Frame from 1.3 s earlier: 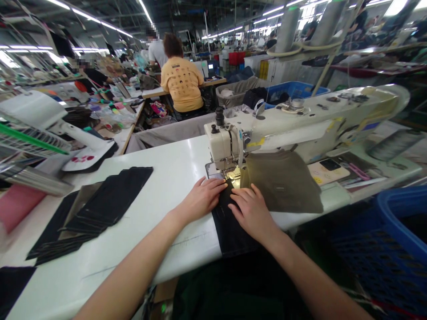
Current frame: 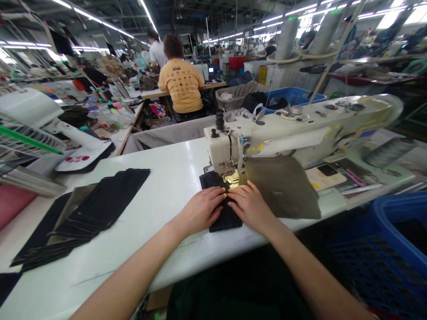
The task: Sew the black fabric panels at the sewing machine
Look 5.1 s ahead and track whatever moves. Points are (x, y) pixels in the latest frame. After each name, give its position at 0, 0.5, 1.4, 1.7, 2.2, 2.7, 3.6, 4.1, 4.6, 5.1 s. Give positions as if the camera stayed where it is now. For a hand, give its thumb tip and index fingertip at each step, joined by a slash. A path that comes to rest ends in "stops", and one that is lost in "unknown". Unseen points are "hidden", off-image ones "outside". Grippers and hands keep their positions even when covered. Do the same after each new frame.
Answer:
black folded fabric panel: (221, 202) (222, 200) (134, 199) (116, 199) stops
two-sided olive and black fabric panel: (282, 188) (282, 188) (282, 193) (279, 186) (278, 183) (228, 238) (223, 234) (222, 231) (240, 248) (273, 179)
left hand: (220, 207)/(229, 198) (219, 207)/(227, 195) (138, 193)/(130, 181) (179, 191)/(182, 182) (262, 188)/(269, 186) (187, 273)/(207, 263) (188, 253)/(197, 250) (189, 247)/(198, 238) (223, 285)/(223, 286) (282, 207)/(274, 195)
right hand: (229, 202)/(225, 197) (241, 204)/(234, 199) (265, 219)/(263, 213) (264, 207)/(264, 214) (277, 201)/(278, 192) (273, 248)/(245, 241) (275, 219)/(264, 205) (251, 244)/(244, 237) (275, 231)/(269, 233) (308, 182)/(300, 181)

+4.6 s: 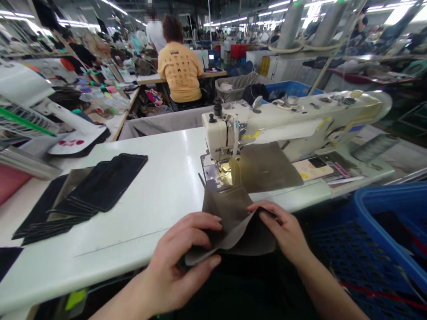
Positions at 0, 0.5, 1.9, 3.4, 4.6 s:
two-sided olive and black fabric panel: (230, 224) (266, 168) (199, 211) (197, 205) (198, 204)
left hand: (213, 251)/(213, 252) (271, 193)/(265, 182) (151, 247)/(169, 236) (172, 205)/(170, 211) (174, 203)/(171, 210)
right hand: (263, 212)/(258, 214) (297, 172)/(290, 171) (242, 215)/(225, 216) (226, 196)/(220, 193) (226, 193)/(220, 191)

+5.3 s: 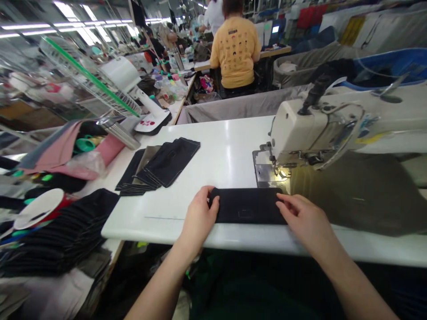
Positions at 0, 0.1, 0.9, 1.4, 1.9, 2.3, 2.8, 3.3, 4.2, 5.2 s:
two-sided olive and black fabric panel: (248, 205) (248, 205) (245, 203) (256, 180) (262, 167) (262, 165) (263, 165) (263, 162) (252, 149) (244, 184)
left hand: (215, 197)/(216, 192) (215, 197)/(216, 191) (232, 207)/(228, 191) (252, 182)/(256, 173) (265, 181)/(272, 171) (269, 186)/(274, 178) (268, 185)/(274, 178) (271, 194)/(278, 187) (258, 171)/(268, 167) (272, 187)/(278, 180)
right hand: (279, 200)/(276, 198) (278, 200)/(276, 198) (267, 208)/(258, 201) (273, 212)/(269, 200) (278, 201)/(273, 190) (279, 198)/(274, 188) (280, 197)/(274, 187) (282, 197)/(275, 186) (283, 191)/(276, 184) (279, 196)/(276, 188)

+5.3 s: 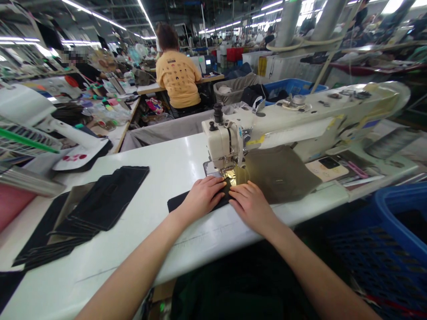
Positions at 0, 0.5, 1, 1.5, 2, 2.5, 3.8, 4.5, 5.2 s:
two-sided olive and black fabric panel: (199, 199) (199, 198) (198, 201) (196, 194) (192, 180) (191, 181) (194, 202) (199, 199) (198, 198)
left hand: (223, 194)/(227, 185) (222, 195)/(227, 186) (226, 206)/(231, 198) (225, 203)/(230, 195) (220, 185)/(225, 180) (219, 184)/(225, 178) (220, 206)/(224, 195) (225, 201)/(227, 186) (224, 199)/(226, 184)
right hand: (230, 200)/(227, 195) (230, 200)/(227, 197) (234, 206)/(229, 199) (231, 198)/(227, 193) (230, 192)/(226, 186) (231, 193)/(226, 189) (233, 196)/(227, 194) (230, 195)/(226, 190) (230, 196)/(225, 189)

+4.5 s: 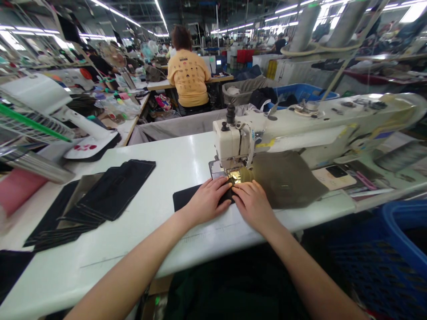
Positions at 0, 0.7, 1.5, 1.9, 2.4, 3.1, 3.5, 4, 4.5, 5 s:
two-sided olive and black fabric panel: (203, 196) (203, 195) (201, 191) (198, 181) (196, 178) (195, 190) (208, 202) (202, 198) (203, 194) (203, 193)
left hand: (229, 201)/(232, 186) (228, 199)/(231, 185) (229, 205)/(234, 195) (225, 190)/(230, 182) (224, 186)/(229, 178) (200, 184)/(213, 181) (192, 197)/(186, 199) (228, 200)/(235, 189) (227, 195)/(234, 186) (227, 195)/(234, 185)
right hand: (235, 196)/(230, 190) (234, 196)/(230, 189) (236, 195)/(231, 192) (234, 189)/(230, 185) (235, 193)/(230, 188) (241, 191)/(235, 184) (231, 215)/(226, 210) (234, 206)/(231, 200) (233, 203)/(231, 198) (234, 202)/(231, 197)

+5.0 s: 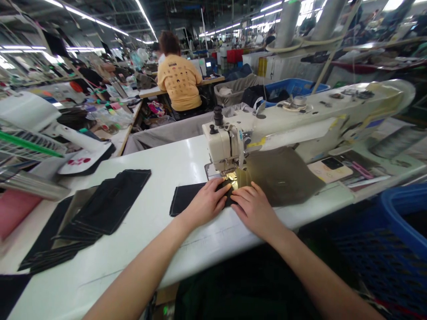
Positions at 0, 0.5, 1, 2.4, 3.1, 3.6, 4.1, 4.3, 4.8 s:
two-sided olive and black fabric panel: (200, 198) (201, 195) (198, 187) (230, 223) (228, 212) (225, 202) (226, 202) (222, 201) (189, 200)
left hand: (225, 197)/(231, 187) (227, 211)/(236, 202) (223, 199)/(230, 192) (225, 195)/(227, 186) (223, 190)/(224, 182) (221, 184)/(222, 177) (220, 185)/(221, 177) (224, 197)/(221, 182) (189, 197)/(181, 196)
right hand: (233, 204)/(229, 199) (237, 206)/(230, 201) (233, 196)/(227, 191) (232, 199)/(228, 192) (230, 194)/(227, 189) (230, 190)/(227, 187) (229, 189)/(226, 187) (239, 191)/(236, 189) (271, 202)/(272, 205)

